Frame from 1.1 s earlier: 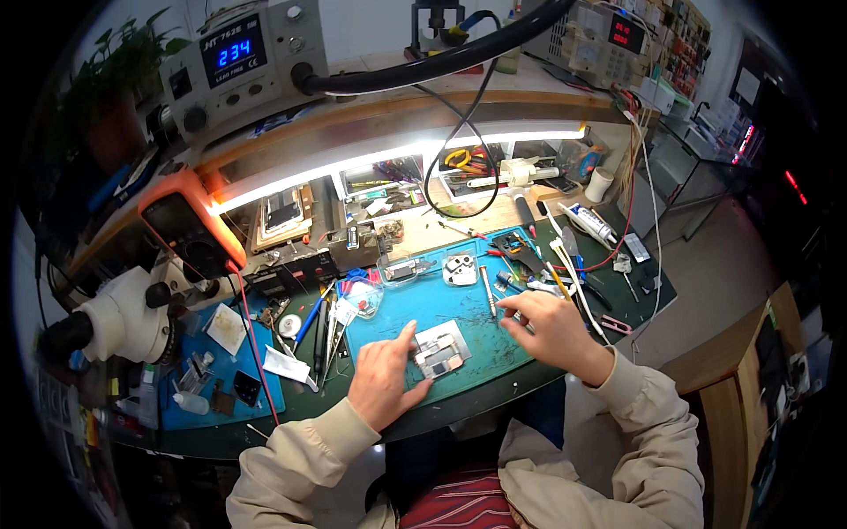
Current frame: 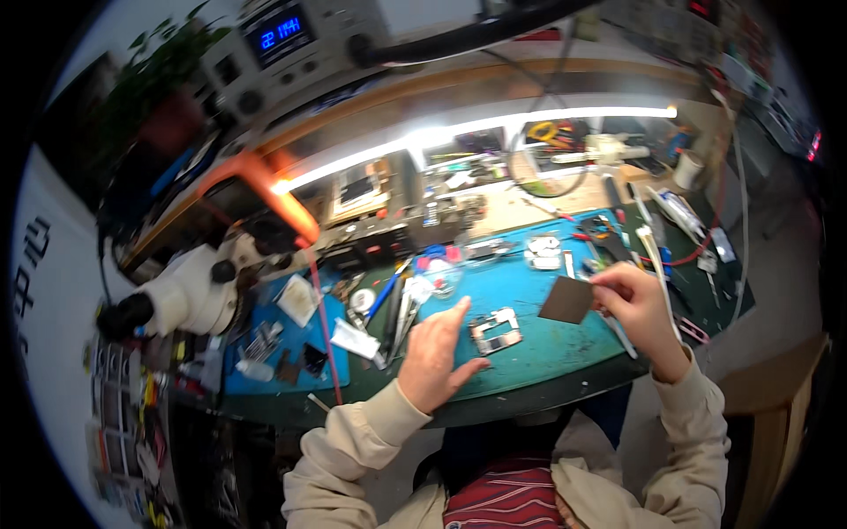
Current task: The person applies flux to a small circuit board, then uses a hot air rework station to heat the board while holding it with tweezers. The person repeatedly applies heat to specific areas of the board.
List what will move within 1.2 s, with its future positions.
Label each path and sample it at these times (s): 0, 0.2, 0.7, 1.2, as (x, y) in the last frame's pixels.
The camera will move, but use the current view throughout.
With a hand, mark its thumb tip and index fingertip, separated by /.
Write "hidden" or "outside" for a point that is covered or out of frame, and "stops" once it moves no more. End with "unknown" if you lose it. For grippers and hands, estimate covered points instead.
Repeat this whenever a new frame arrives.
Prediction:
thin square metal stencil: (566, 300) (500, 353) (381, 397) (368, 391)
left hand: (475, 365)/(459, 304) (457, 424)/(455, 403) (420, 464)/(422, 456) (427, 431)/(398, 401)
right hand: (590, 295)/(583, 288) (537, 343)/(530, 337) (409, 383)/(406, 374) (583, 429)/(579, 416)

